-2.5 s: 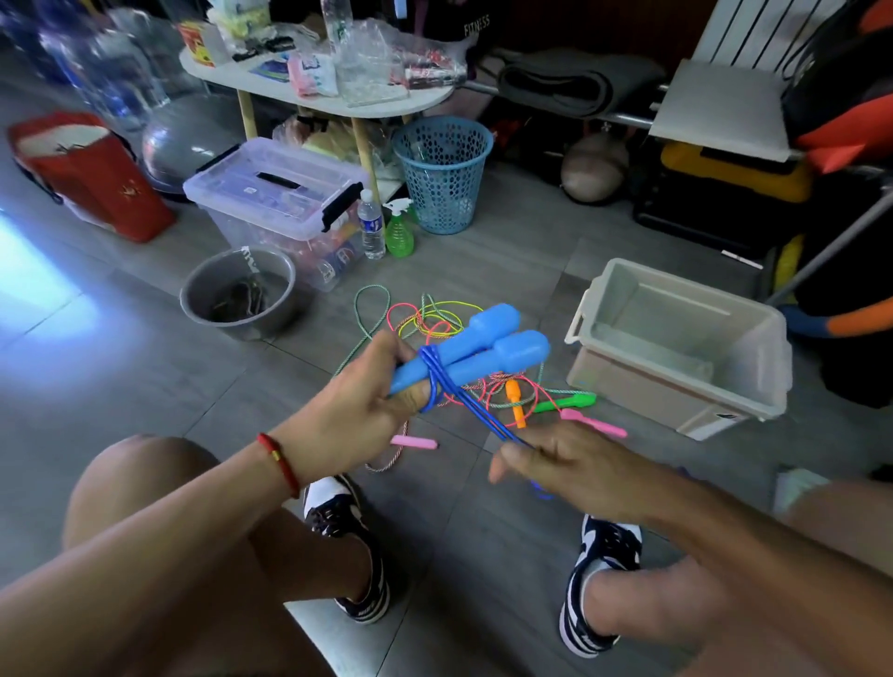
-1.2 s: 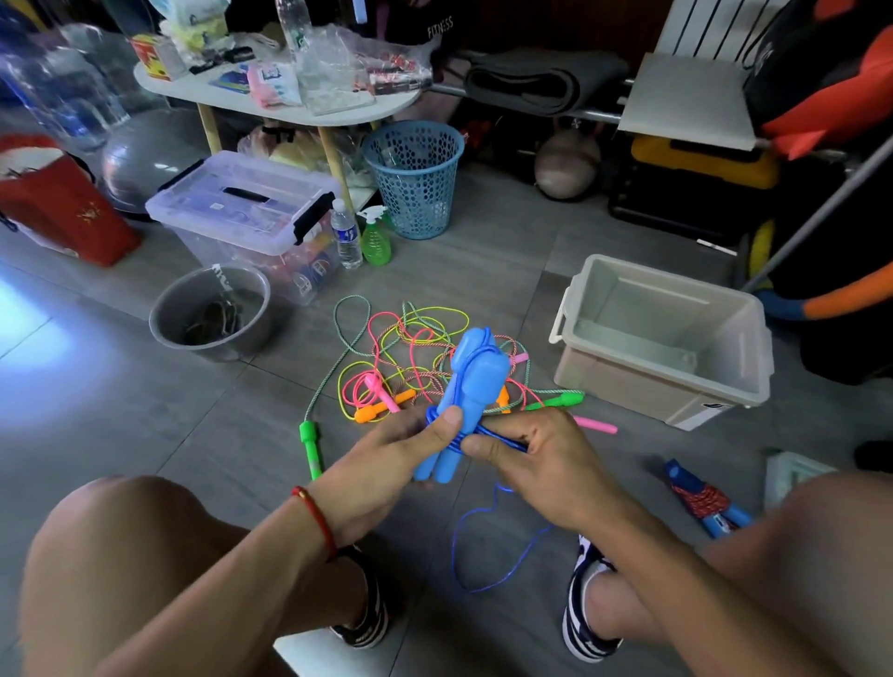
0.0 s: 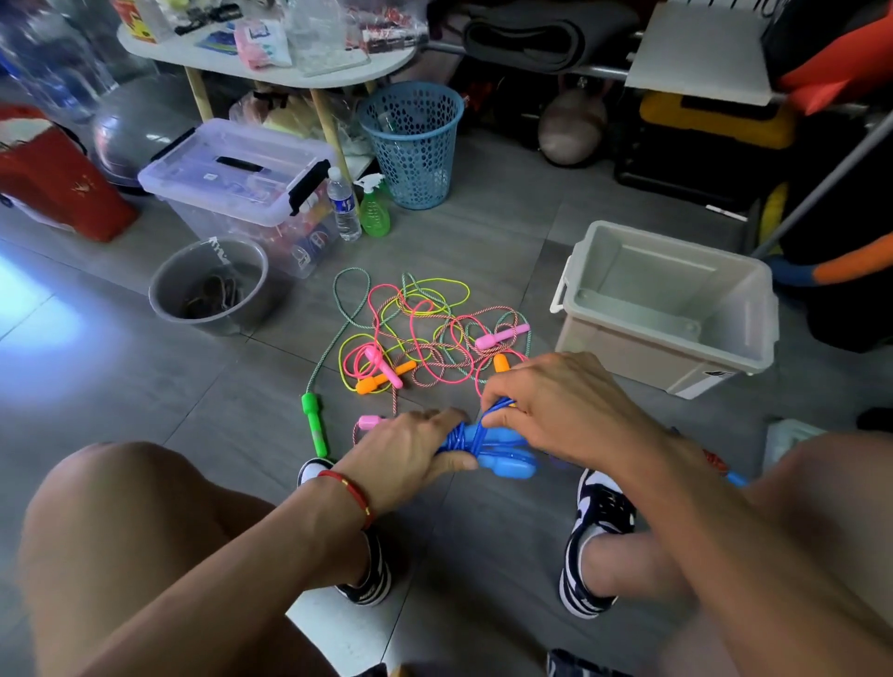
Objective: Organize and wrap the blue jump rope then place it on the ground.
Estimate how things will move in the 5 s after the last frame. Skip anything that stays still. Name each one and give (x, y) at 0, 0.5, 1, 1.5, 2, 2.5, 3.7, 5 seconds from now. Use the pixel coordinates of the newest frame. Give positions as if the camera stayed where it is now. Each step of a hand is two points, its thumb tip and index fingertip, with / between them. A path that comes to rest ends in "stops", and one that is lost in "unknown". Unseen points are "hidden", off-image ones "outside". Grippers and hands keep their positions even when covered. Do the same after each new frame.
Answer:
blue jump rope: (481, 444) (496, 478) (429, 378) (410, 379) (467, 441) (488, 476) (406, 385) (488, 474)
left hand: (481, 458)/(460, 427) (492, 490)/(482, 442) (427, 397)/(433, 386) (406, 388)/(398, 380) (460, 453)/(458, 421) (487, 490)/(485, 450) (392, 411)/(396, 393) (484, 498)/(486, 452)
right hand: (476, 403)/(479, 394) (496, 429)/(498, 418) (467, 420)/(461, 452) (458, 422)/(457, 409) (473, 399)/(484, 403) (485, 436)/(487, 425) (466, 430)/(463, 463) (509, 430)/(507, 422)

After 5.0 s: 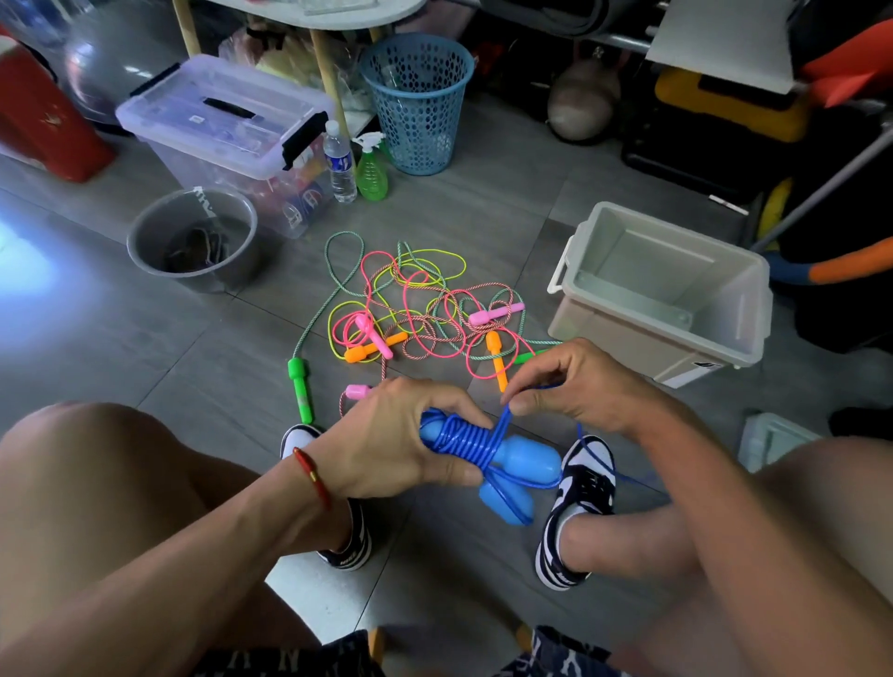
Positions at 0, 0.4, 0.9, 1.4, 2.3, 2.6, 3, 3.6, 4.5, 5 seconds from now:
blue jump rope: (484, 452) (410, 348) (452, 358) (455, 374) (469, 351) (457, 376) (436, 356) (475, 344) (430, 363) (466, 366)
left hand: (480, 476)/(484, 430) (409, 349)/(404, 339) (453, 367)/(444, 331) (460, 387)/(467, 397) (477, 393)/(457, 328) (461, 392)/(476, 402) (435, 381)/(420, 382) (447, 391)/(438, 342) (439, 375)/(429, 377) (459, 412)/(449, 355)
right hand: (508, 409)/(505, 401) (442, 403)/(420, 418) (455, 351)/(450, 401) (464, 384)/(473, 409) (464, 336)/(466, 365) (465, 357)/(450, 369) (460, 379)/(465, 415) (460, 346)/(465, 402) (461, 383)/(484, 420) (457, 386)/(460, 389)

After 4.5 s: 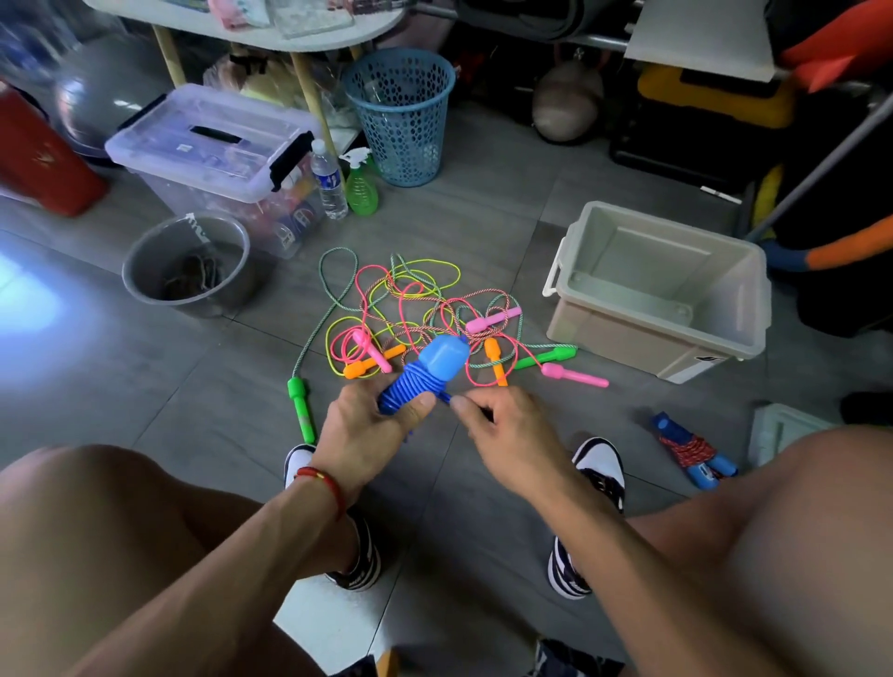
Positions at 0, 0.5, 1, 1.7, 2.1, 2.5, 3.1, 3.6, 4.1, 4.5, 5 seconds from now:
blue jump rope: (423, 378) (458, 380) (450, 370) (451, 387) (447, 390) (440, 393) (443, 396) (435, 400) (430, 396) (433, 391) (441, 387)
left hand: (432, 390)/(423, 392) (454, 426)/(441, 369) (437, 405)/(441, 346) (437, 417)/(438, 389) (439, 414)/(435, 393) (428, 406)/(424, 386) (430, 412)/(433, 393) (435, 417)/(421, 395) (427, 413)/(412, 398) (422, 403)/(413, 396) (433, 415)/(421, 386)
right hand: (454, 397)/(480, 434) (450, 401)/(453, 403) (451, 422)/(457, 393) (453, 390)/(465, 370) (455, 394)/(455, 375) (457, 398)/(456, 381) (466, 402)/(465, 405) (461, 407)/(458, 407) (452, 404)/(449, 402) (454, 397)/(448, 392) (457, 392)/(449, 380)

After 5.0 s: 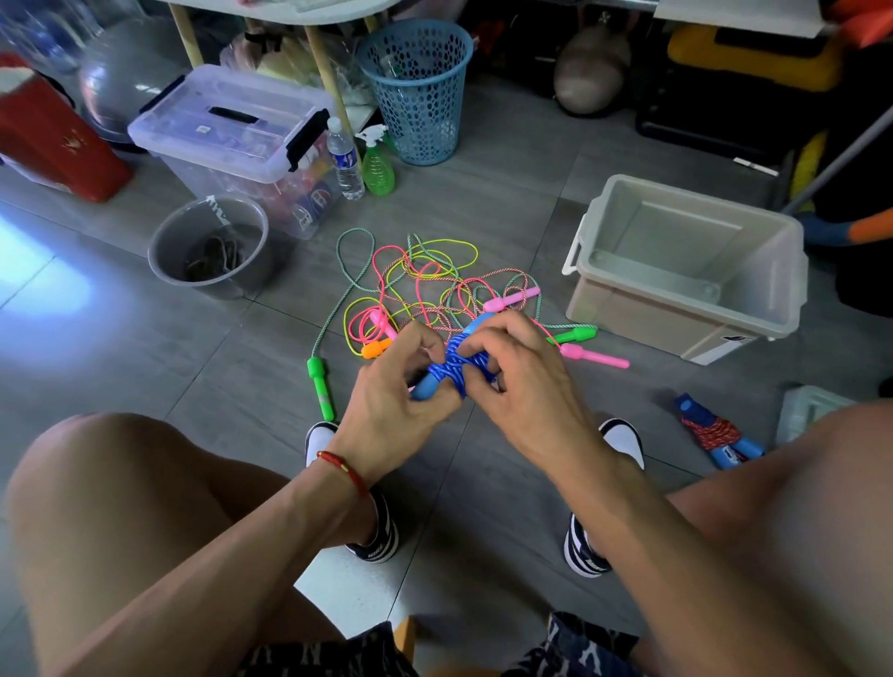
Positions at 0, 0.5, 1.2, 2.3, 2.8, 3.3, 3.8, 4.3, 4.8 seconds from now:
blue jump rope: (456, 362) (455, 361) (445, 379) (434, 377) (425, 380) (433, 387) (428, 390) stops
left hand: (448, 389)/(436, 360) (444, 382)/(443, 367) (439, 388)/(430, 374) (417, 393)/(424, 383) (425, 406)/(417, 381) (427, 411)/(420, 387) (425, 413)/(418, 377) (422, 416)/(405, 384) (428, 391)/(416, 359)
right hand: (473, 367)/(464, 355) (467, 366)/(461, 353) (458, 372)/(447, 371) (437, 393)/(434, 383) (440, 387)/(428, 373) (445, 390)/(440, 381) (446, 394)/(448, 398) (445, 401)/(438, 397) (434, 384)/(442, 382)

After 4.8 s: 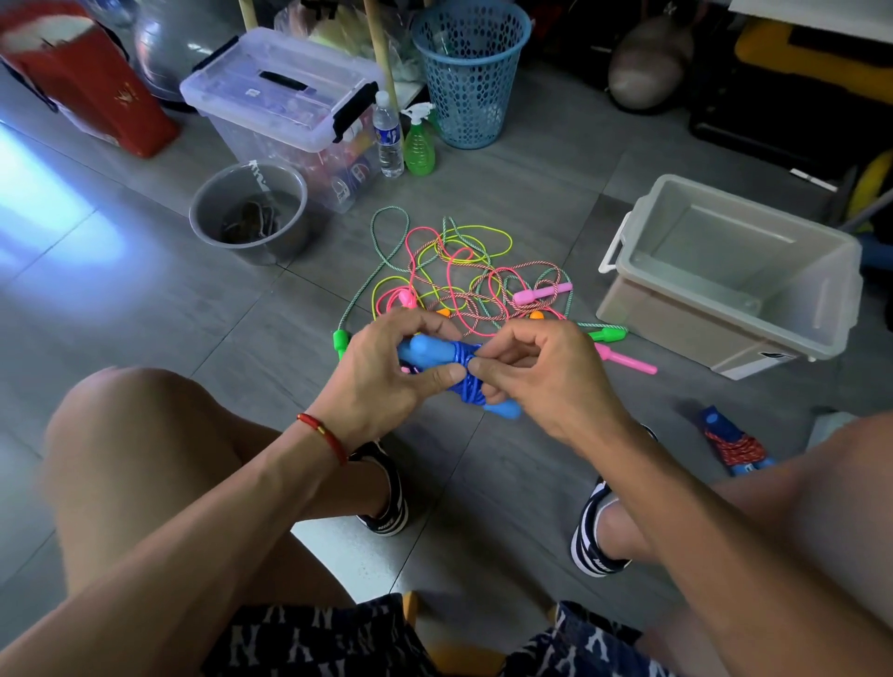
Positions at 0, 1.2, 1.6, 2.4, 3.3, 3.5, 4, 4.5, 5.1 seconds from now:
blue jump rope: (462, 370) (445, 359) (454, 357) (451, 384) (457, 401) (457, 398) (458, 396) (453, 398) (458, 406)
left hand: (467, 370)/(457, 338) (465, 363)/(461, 306) (462, 353)/(474, 301) (457, 351)/(463, 353) (468, 366)/(470, 367) (466, 370)/(465, 367) (467, 370)/(469, 366) (466, 373)/(471, 369) (467, 380)/(475, 372)
right hand: (473, 364)/(481, 363) (471, 358)/(471, 343) (476, 363)/(482, 356) (462, 396)/(473, 364) (478, 374)/(492, 374) (480, 383)/(487, 375) (498, 381)/(490, 374) (467, 396)/(483, 376) (478, 390)/(492, 386)

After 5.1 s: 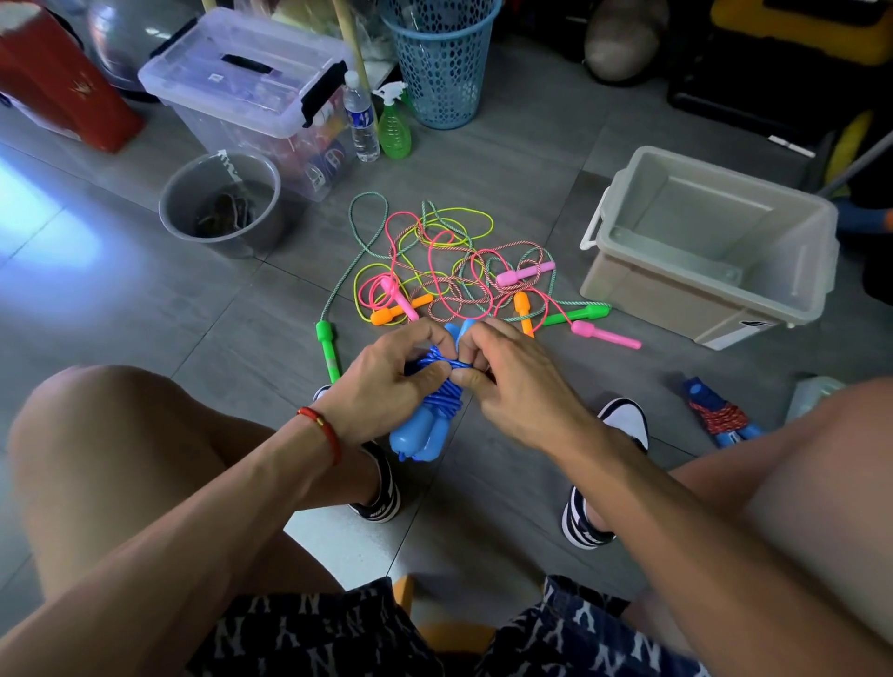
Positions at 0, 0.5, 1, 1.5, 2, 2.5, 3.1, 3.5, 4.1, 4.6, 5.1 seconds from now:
blue jump rope: (437, 389) (430, 404) (442, 397) (435, 371) (443, 351) (457, 341) (519, 321) (737, 170) (729, 459) (736, 410) (768, 406)
left hand: (444, 362)/(452, 354) (436, 368)/(446, 362) (444, 373)/(452, 351) (448, 361)/(450, 344) (462, 369)/(451, 316) (459, 364)/(445, 322) (530, 345)/(533, 297) (745, 181)/(756, 95) (771, 300)/(768, 292) (758, 312)/(742, 307) (603, 298)/(623, 291)
right hand: (457, 372)/(470, 367) (452, 374)/(463, 370) (475, 364)/(457, 347) (462, 351)/(458, 334) (483, 349)/(482, 354) (508, 339)/(498, 342) (522, 357)/(515, 279) (690, 227)/(719, 160) (724, 454)/(719, 458) (729, 421)/(730, 429) (708, 399)/(709, 408)

